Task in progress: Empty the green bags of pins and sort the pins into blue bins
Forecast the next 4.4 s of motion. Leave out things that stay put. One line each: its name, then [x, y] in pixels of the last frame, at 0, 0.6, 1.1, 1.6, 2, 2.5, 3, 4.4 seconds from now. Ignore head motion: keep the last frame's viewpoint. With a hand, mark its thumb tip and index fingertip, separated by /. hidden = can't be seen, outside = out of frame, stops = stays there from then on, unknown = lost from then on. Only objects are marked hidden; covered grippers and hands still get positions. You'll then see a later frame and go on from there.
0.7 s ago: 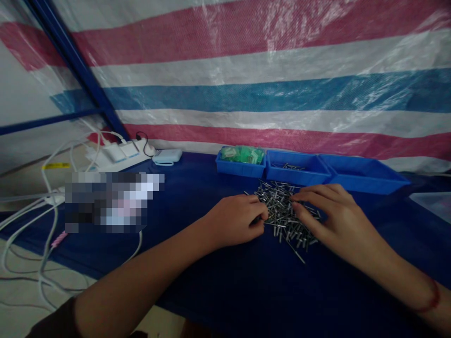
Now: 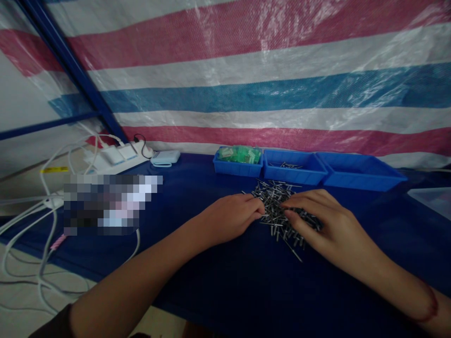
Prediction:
left hand: [260, 215]/[262, 218] [268, 217]/[269, 207] [252, 211]/[255, 206] [254, 197]/[255, 199] [285, 217]/[283, 204] [284, 213]/[285, 213] [282, 214]/[286, 212] [248, 201]/[264, 195]
right hand: [286, 214]/[281, 210] [287, 214]/[284, 216] [289, 209]/[285, 210] [288, 213]/[280, 206] [284, 221]/[275, 223] [286, 220]/[277, 225] [285, 219]/[281, 227] [306, 163]/[309, 163]

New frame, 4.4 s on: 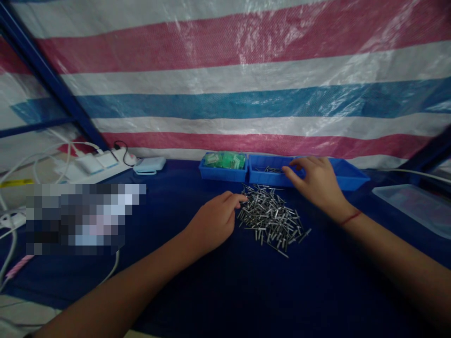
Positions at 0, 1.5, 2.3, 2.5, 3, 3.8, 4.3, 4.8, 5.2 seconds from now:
left hand: [232, 207]/[248, 201] [265, 217]/[267, 214] [261, 218]/[263, 213] [263, 218]/[258, 217] [248, 204]/[250, 203] [245, 222]/[244, 220] [239, 204]/[239, 208] [260, 214]/[261, 216] [262, 215]/[264, 216]
right hand: [285, 168]/[287, 167] [269, 217]/[264, 216] [269, 219]/[265, 217] [269, 222]/[262, 222] [296, 167]/[295, 167] [273, 203]/[270, 201] [270, 209]/[265, 208] [266, 212]/[263, 214] [265, 214]/[265, 214]

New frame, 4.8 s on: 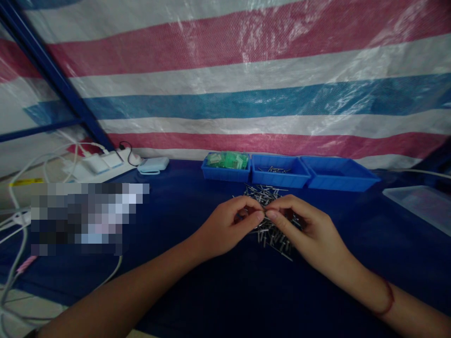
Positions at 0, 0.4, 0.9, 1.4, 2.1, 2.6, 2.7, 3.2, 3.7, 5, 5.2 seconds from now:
left hand: [263, 215]/[264, 218] [265, 216]/[268, 218] [267, 220]/[268, 223] [265, 219]/[264, 218] [267, 222]/[262, 211] [258, 240]/[255, 227] [255, 235]/[253, 228] [249, 225]/[245, 221] [242, 218]/[241, 221] [266, 219]/[263, 218] [265, 219]/[265, 216]
right hand: [269, 213]/[266, 216] [268, 215]/[268, 216] [268, 216]/[263, 213] [270, 217]/[265, 214] [270, 214]/[263, 217] [300, 174]/[297, 177] [298, 179]/[294, 181] [282, 199]/[275, 202] [277, 206]/[271, 211] [266, 223]/[260, 226] [265, 223]/[256, 226]

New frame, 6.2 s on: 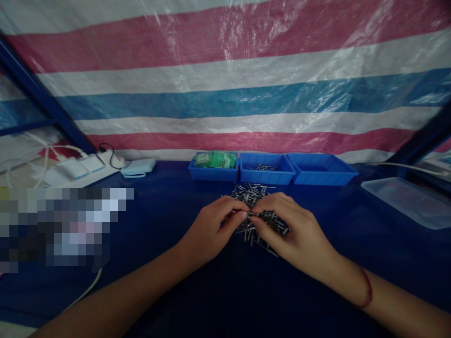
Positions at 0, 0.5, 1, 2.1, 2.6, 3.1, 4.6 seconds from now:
left hand: [246, 215]/[251, 216] [236, 211]/[245, 203] [238, 225]/[234, 224] [250, 215]/[253, 213] [250, 219]/[249, 217] [246, 215]/[246, 207] [227, 209]/[227, 206]
right hand: [255, 220]/[253, 219] [279, 174]/[283, 163] [270, 193]/[268, 184] [257, 214]/[255, 212] [259, 217]/[254, 213] [255, 214]/[249, 214] [267, 208]/[266, 213]

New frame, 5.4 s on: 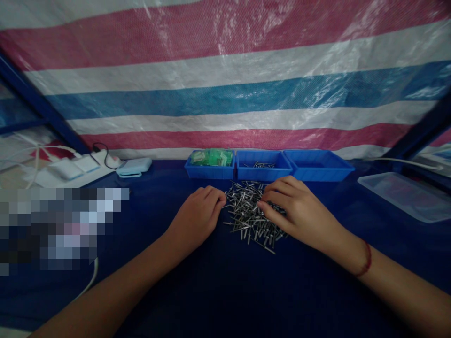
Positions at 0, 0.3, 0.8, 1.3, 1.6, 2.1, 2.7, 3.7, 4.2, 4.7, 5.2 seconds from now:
left hand: [224, 202]/[226, 205] [225, 209]/[226, 207] [224, 204]/[223, 207] [227, 197]/[228, 201] [248, 210]/[250, 213] [252, 216]/[252, 215] [243, 214]/[244, 208] [232, 199]/[233, 190] [221, 191]/[223, 183] [217, 206]/[213, 208] [233, 213]/[232, 214]
right hand: [261, 205]/[262, 206] [258, 207]/[259, 207] [255, 211]/[254, 211] [258, 209]/[251, 203] [251, 211]/[249, 213] [251, 211]/[247, 210] [249, 218]/[242, 217] unknown

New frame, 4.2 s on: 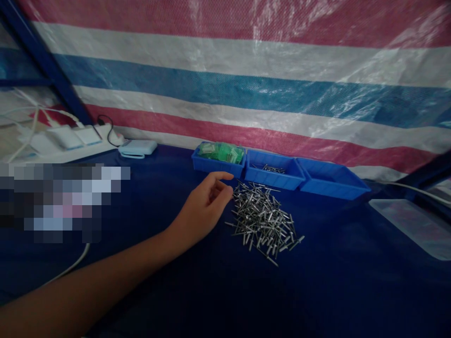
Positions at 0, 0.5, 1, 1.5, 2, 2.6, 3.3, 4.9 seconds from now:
silver metal pin: hidden hidden hidden [272, 235] [273, 237] [275, 234] [282, 244] hidden
left hand: [230, 190]/[232, 181] [221, 205]/[215, 206] [240, 216]/[237, 217] [266, 240]/[269, 237] [272, 238]/[270, 235] [268, 238]/[276, 234] [266, 236]/[275, 240] [236, 220]/[238, 216]

